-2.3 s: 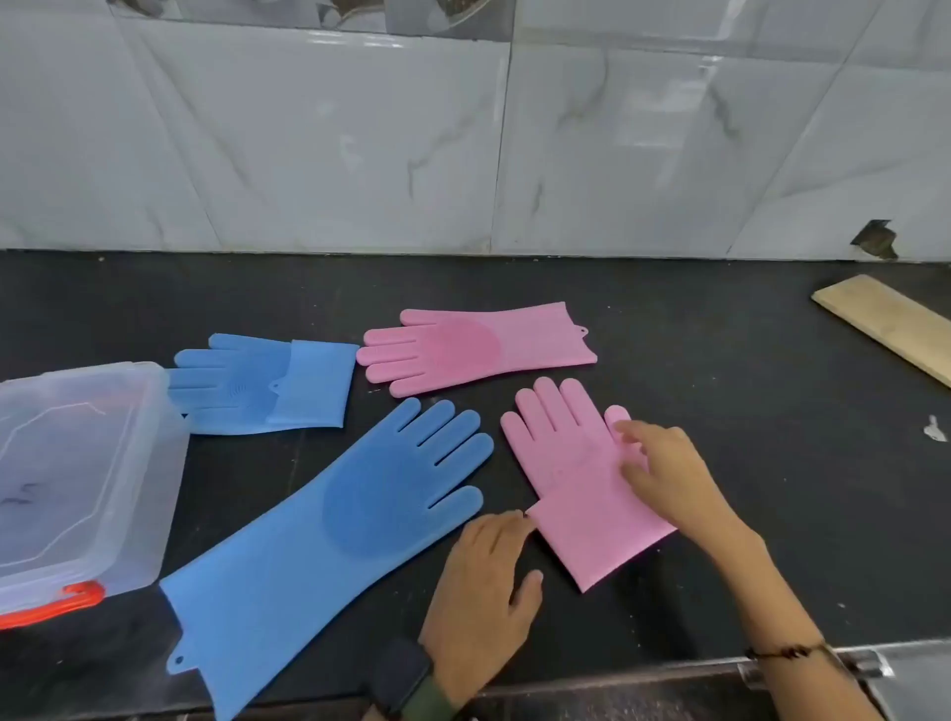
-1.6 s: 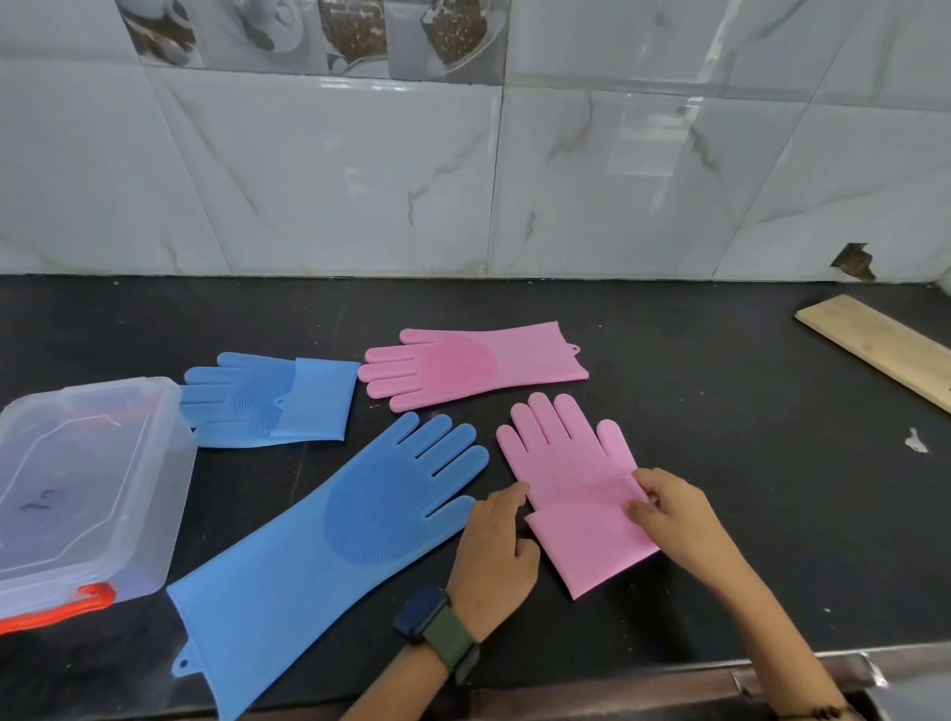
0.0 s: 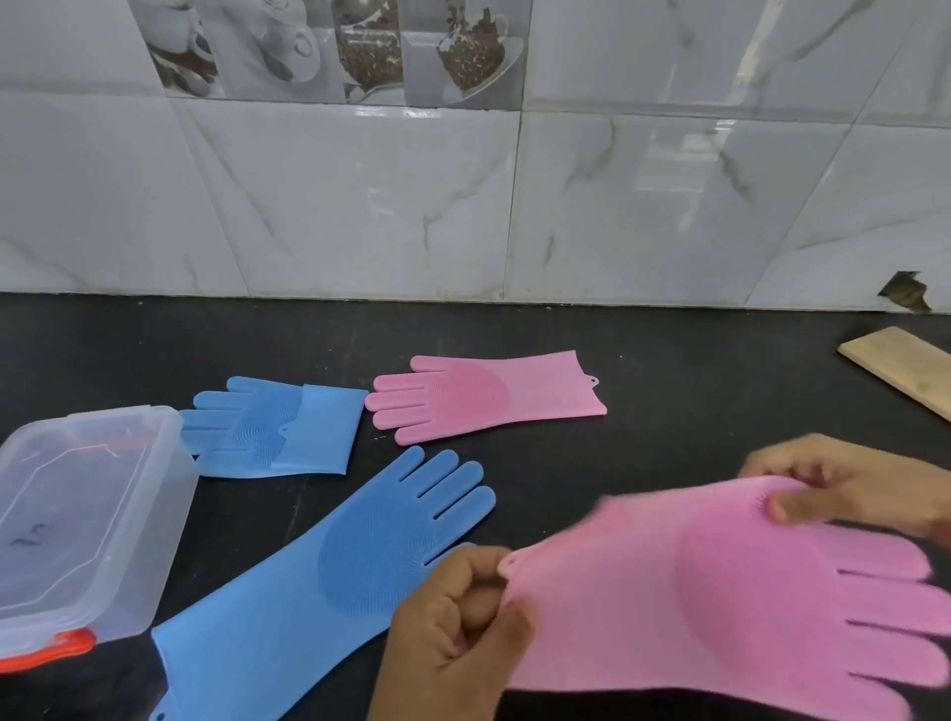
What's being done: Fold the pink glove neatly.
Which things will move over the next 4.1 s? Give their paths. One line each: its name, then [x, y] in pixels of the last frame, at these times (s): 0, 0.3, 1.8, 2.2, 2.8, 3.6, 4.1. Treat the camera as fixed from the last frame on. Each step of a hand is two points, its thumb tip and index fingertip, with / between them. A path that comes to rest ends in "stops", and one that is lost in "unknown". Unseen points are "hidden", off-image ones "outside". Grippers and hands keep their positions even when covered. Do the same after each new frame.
pink silicone glove: [728, 595] hidden outside outside outside hidden hidden
pink silicone glove: [483, 394] [483, 394] [600, 448] [589, 627] [578, 628] [589, 630] [584, 635]

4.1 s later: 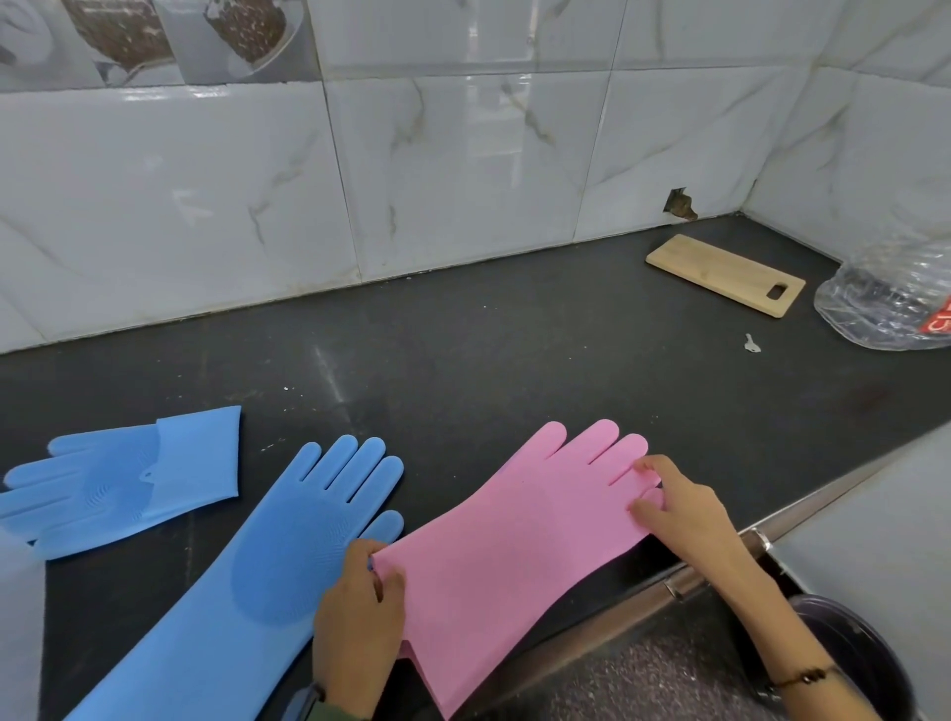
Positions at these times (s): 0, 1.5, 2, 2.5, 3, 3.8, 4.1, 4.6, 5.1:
pink silicone glove: hidden [517, 545] [530, 550] [527, 553] [541, 548] [567, 469] [568, 470] [525, 454] [445, 391]
pink silicone glove: [513, 550] [581, 496] [582, 501] [579, 502] [558, 499] hidden hidden hidden hidden
left hand: [392, 553]/[385, 546] [460, 514]/[475, 506] [494, 500]/[530, 475] [467, 503]/[523, 519] [474, 518]/[516, 513] [521, 426]/[507, 438] [515, 442]/[518, 439] [495, 414]/[468, 421] [436, 336]/[438, 336]
right hand: [640, 501]/[636, 463] [557, 553]/[540, 566] [554, 599]/[571, 547] [572, 624]/[557, 560] [581, 575]/[573, 552] [625, 448]/[643, 426] [620, 444]/[641, 430] [534, 410]/[550, 412] [456, 377]/[481, 367]

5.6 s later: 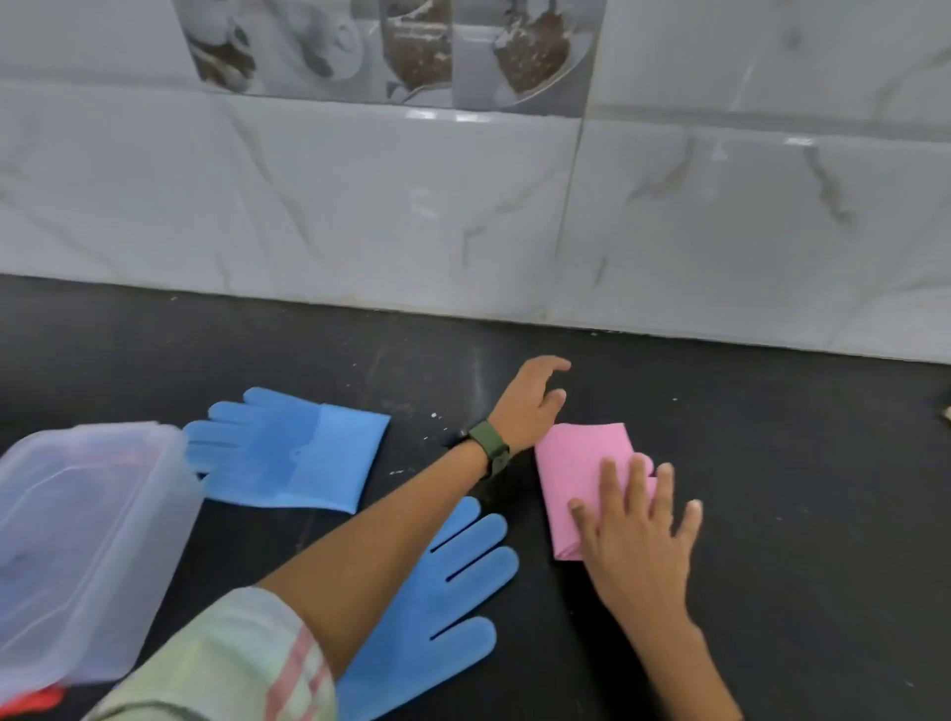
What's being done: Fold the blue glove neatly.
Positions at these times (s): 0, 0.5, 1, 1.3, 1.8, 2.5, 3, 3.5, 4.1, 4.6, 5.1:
blue silicone glove: [423, 610] [324, 661] [310, 676] [314, 689] [327, 669] outside outside hidden hidden hidden hidden
blue silicone glove: [290, 450] [290, 450] [290, 450] [290, 450] [279, 458] [255, 564] [223, 664] [395, 619] [394, 649] [395, 648] [379, 662]
left hand: [552, 395]/[558, 370] [268, 671]/[257, 597] [213, 699]/[222, 678] [227, 687]/[230, 692] [277, 678]/outside [287, 477]/[343, 471] [256, 644]/[252, 479] outside/[434, 630] outside/[294, 628] outside/[303, 648] outside/[321, 685]
right hand: [580, 495]/[613, 454] [333, 492]/[350, 473] [405, 494]/[442, 470] [461, 499]/[463, 508] [334, 438]/[285, 445] [311, 667]/[246, 654] [206, 512]/[229, 514] [480, 534]/[477, 531] [509, 525]/[500, 518] [503, 523]/[509, 537] outside/[437, 679]

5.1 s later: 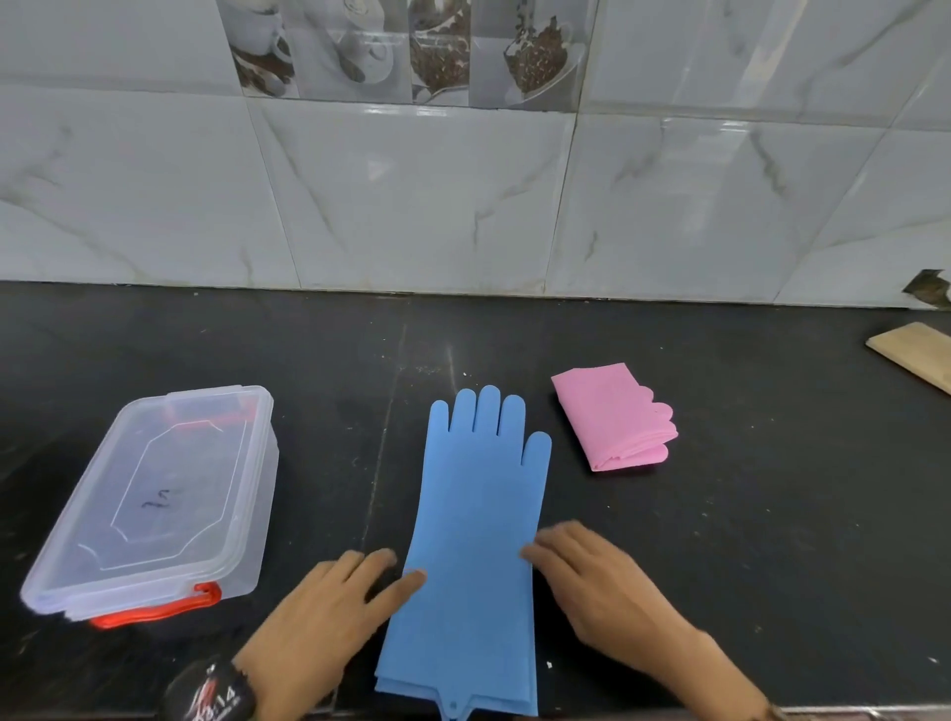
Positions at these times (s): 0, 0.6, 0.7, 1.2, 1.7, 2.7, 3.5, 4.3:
blue silicone glove: hidden hidden hidden [469, 531] [474, 536] [486, 427] [484, 428] [498, 407]
blue silicone glove: [473, 547] [473, 553] [472, 548] [476, 462] [481, 462] hidden hidden hidden
left hand: [338, 671]/[425, 574] [390, 697]/[424, 661] outside/[416, 671] [426, 504]/[429, 489] [365, 569]/[426, 532] [458, 426]/[445, 403] [465, 404]/[443, 409] [505, 362]/[505, 330]
right hand: [549, 586]/[521, 552] [504, 707]/[499, 678] [491, 659]/[504, 670] [504, 485]/[512, 498] [539, 528]/[518, 525] [523, 412]/[532, 429] [514, 395]/[537, 404] [517, 410]/[526, 404]

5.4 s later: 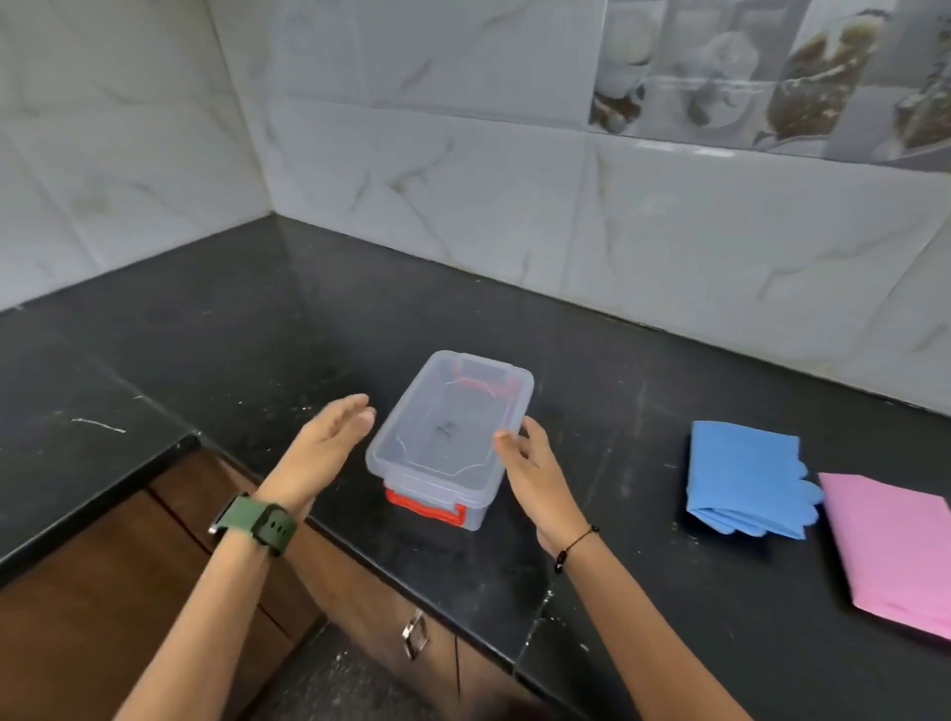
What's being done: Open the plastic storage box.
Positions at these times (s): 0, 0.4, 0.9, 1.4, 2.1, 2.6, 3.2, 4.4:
clear plastic storage box with red latches: [450, 449] [462, 447] [692, 551] [729, 611] [726, 615] [728, 623] [734, 625] [738, 611]
clear plastic box lid: [452, 424] [465, 420] [698, 520] [736, 588] [733, 599] [733, 609] [740, 611] [792, 597]
left hand: [373, 416]/[373, 396] [421, 415]/[441, 408] [652, 560]/[652, 504] [658, 623]/[693, 617] [678, 481]/[687, 496] [639, 518]/[656, 527] [647, 520]/[651, 537] [642, 517]/[643, 533]
right hand: [493, 427]/[501, 413] [490, 443]/[518, 409] [773, 547]/[751, 494] [804, 560]/[764, 522] [852, 572]/[867, 588] [722, 506]/[720, 511] [672, 481]/[657, 480] [686, 408]/[741, 459]

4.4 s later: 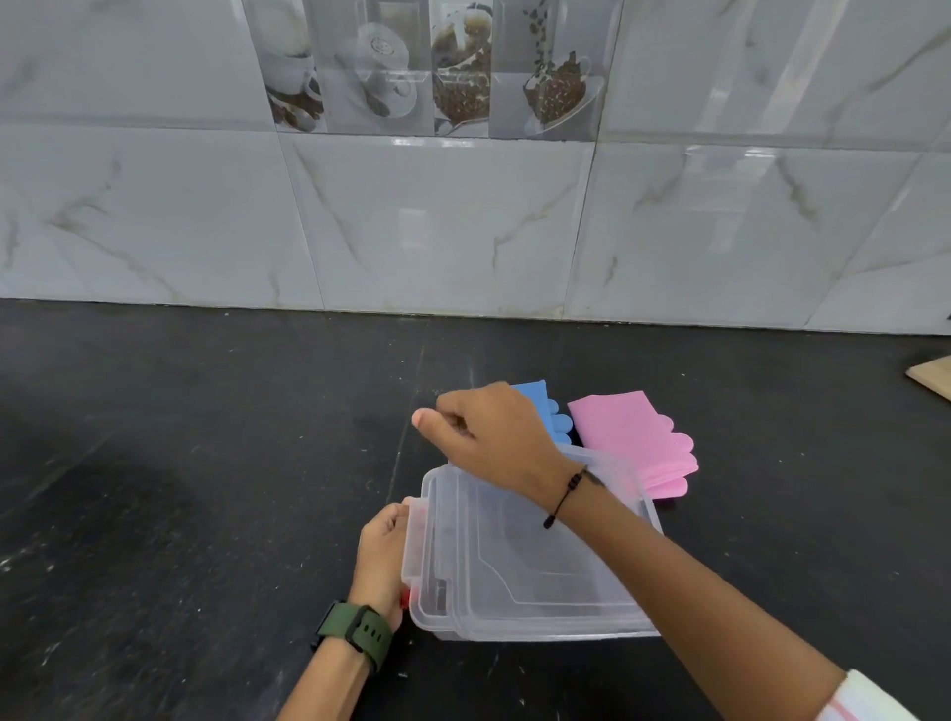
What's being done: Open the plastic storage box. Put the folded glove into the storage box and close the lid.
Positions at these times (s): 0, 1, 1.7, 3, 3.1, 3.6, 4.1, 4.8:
blue silicone glove: [538, 409] [538, 409] [538, 409] [533, 372] [555, 371] [532, 529] [522, 542] [532, 566]
clear plastic box lid: [532, 543] [825, 590] [779, 595] stops
left hand: [429, 513]/[425, 534] [416, 496]/[429, 490] [419, 438]/[435, 434] [536, 350]/[561, 335] [548, 348]/[579, 333] [492, 528]/[502, 512] [497, 556]/[482, 530] [488, 542]/[480, 506]
right hand: [413, 404]/[465, 436] [704, 567]/[729, 618] [676, 459]/[680, 514] [562, 324]/[563, 320] [573, 328]/[552, 328] [563, 490]/[555, 489] [545, 522]/[559, 509] [548, 541]/[552, 526]

